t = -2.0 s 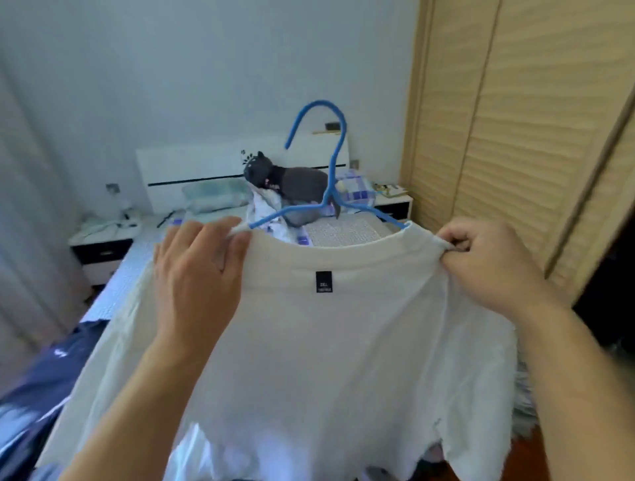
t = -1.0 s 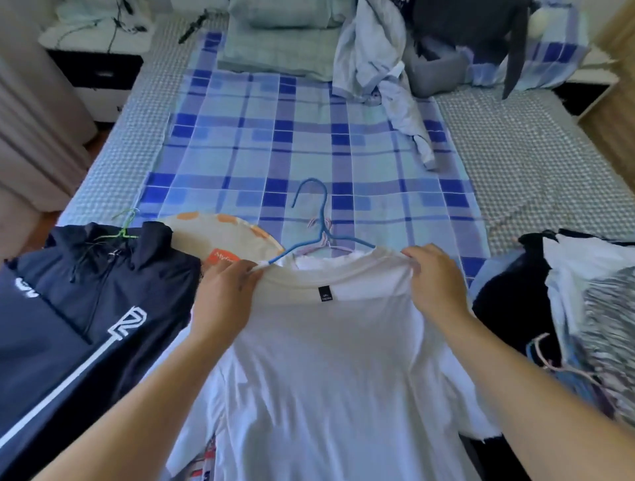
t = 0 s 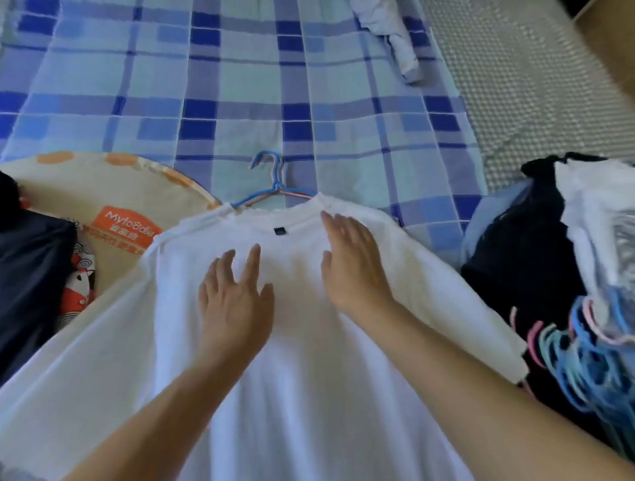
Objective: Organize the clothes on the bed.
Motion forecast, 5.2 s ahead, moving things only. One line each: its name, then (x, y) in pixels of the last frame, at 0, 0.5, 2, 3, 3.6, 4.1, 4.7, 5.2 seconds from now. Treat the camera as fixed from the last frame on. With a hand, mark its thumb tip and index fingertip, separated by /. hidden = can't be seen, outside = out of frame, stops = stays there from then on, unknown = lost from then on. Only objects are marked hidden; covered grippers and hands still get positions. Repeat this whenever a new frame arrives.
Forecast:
grey streak-patterned jacket on pink hanger: (602, 271) (602, 271) outside hidden hidden hidden hidden outside
left hand: (264, 278)/(248, 241) outside/(511, 420) outside unknown
right hand: (333, 252)/(333, 214) outside outside unknown

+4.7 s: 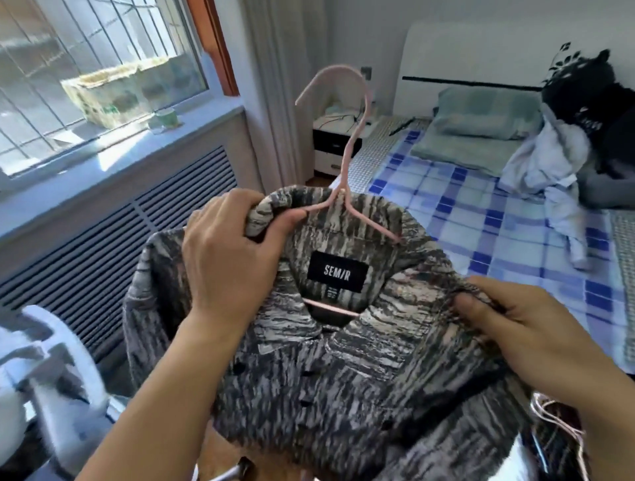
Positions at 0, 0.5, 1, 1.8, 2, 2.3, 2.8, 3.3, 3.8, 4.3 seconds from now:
grey streak-patterned jacket on pink hanger: (317, 392) (368, 380) (369, 363) stops
left hand: (294, 206)/(262, 212) (358, 341)/(358, 328) (434, 390)/(435, 391) outside outside outside outside outside outside unknown
right hand: (448, 294)/(439, 307) (441, 338)/(455, 324) outside outside outside outside outside unknown

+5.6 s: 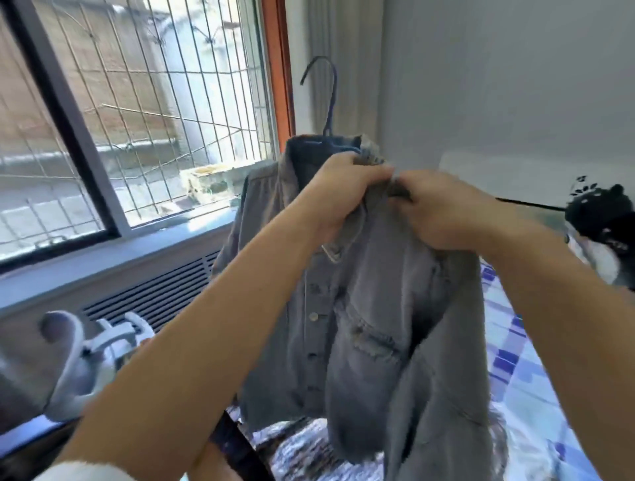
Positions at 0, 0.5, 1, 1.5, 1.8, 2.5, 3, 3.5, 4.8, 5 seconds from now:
grey denim jacket on blue hanger: (347, 317) (264, 245) (370, 227) (351, 250) (324, 252) (244, 240) (261, 254) (296, 348) (299, 325) (295, 300)
left hand: (395, 174)/(391, 178) (245, 246)/(223, 220) (303, 242)/(296, 240) (307, 263)/(295, 251) (239, 280)/(241, 282) (234, 311)/(233, 312) (258, 300)/(256, 300) (311, 376)/(308, 368) (308, 374)/(310, 379) (271, 333)/(269, 331)
right hand: (393, 199)/(387, 204) (386, 182)/(385, 187) (408, 114)/(407, 109) (480, 111)/(482, 102) (472, 152)/(471, 146) (334, 173)/(332, 178) (347, 222)/(345, 224) (367, 376)/(385, 377) (324, 391)/(322, 393) (300, 373)/(295, 373)

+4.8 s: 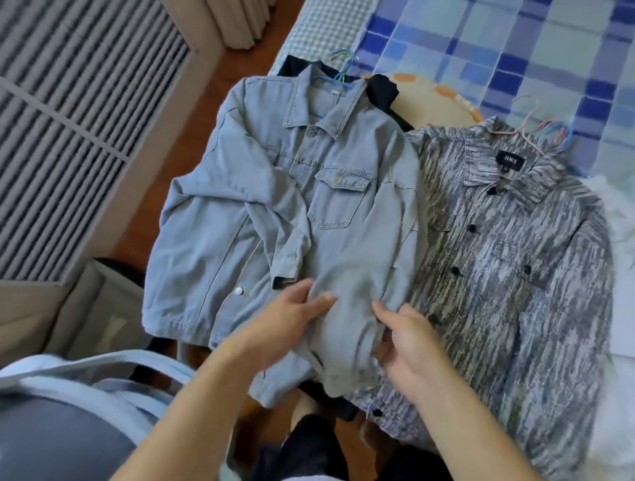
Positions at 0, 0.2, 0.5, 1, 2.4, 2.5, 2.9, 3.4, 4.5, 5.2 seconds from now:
grey streak-patterned jacket on pink hanger: (486, 303) (486, 303) (486, 303) (486, 303) outside hidden hidden hidden (273, 246) (274, 207)
grey denim jacket on blue hanger: (288, 238) (256, 242) (152, 303) (152, 303) (152, 303) (152, 303) (152, 303) (152, 303) (264, 128) (258, 106)
left hand: (335, 295)/(339, 296) (210, 221)/(202, 216) (303, 250)/(298, 212) (388, 235)/(375, 194) (462, 268)/(432, 194) (557, 263)/(503, 190) unknown
right hand: (370, 302)/(362, 297) (316, 299)/(306, 300) (422, 296)/(413, 297) (555, 244)/(551, 235) unknown

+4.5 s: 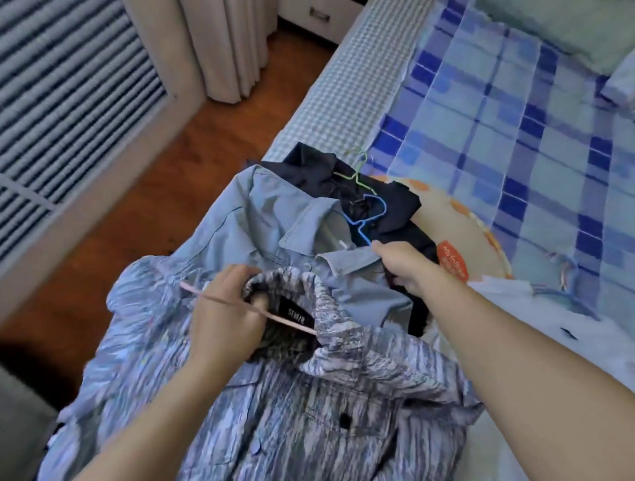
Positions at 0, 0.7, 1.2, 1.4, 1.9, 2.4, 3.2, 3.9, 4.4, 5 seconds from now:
grey streak-patterned jacket on pink hanger: (278, 426) (281, 357) (309, 315) (318, 321) (279, 352) (285, 431) (266, 358) (231, 340) (255, 360) (270, 376)
grey denim jacket on blue hanger: (273, 238) (261, 199) hidden hidden hidden hidden hidden hidden (158, 196) (158, 196)
left hand: (256, 297)/(262, 279) (285, 232)/(284, 211) (324, 113)/(315, 109) (349, 187)/(329, 177) (299, 385)/(290, 347) outside (199, 319)/(182, 285) (123, 305)/(131, 300) (128, 216)/(148, 231) (162, 379)/(207, 346)
right hand: (372, 244)/(377, 257) (365, 189)/(368, 175) (429, 181)/(442, 209) (404, 202)/(406, 205) (399, 463)/(453, 425) outside/(533, 464) (266, 252)/(262, 233) (186, 216)/(183, 221) (319, 303)/(310, 300) (413, 312)/(392, 316)

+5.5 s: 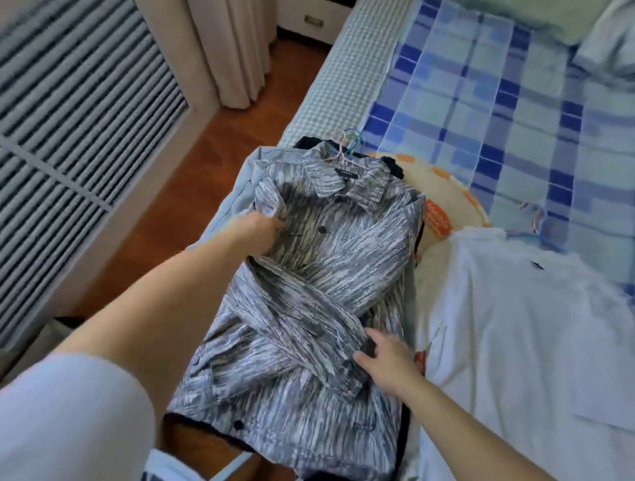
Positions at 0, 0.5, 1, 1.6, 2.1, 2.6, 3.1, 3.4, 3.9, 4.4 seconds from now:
grey streak-patterned jacket on pink hanger: (303, 312) (303, 305) (376, 360) stops
left hand: (265, 234)/(279, 221) (321, 298)/(307, 268) (380, 338)/(384, 356) outside outside outside outside unknown
right hand: (354, 348)/(364, 328) (400, 404)/(397, 399) outside outside outside outside unknown

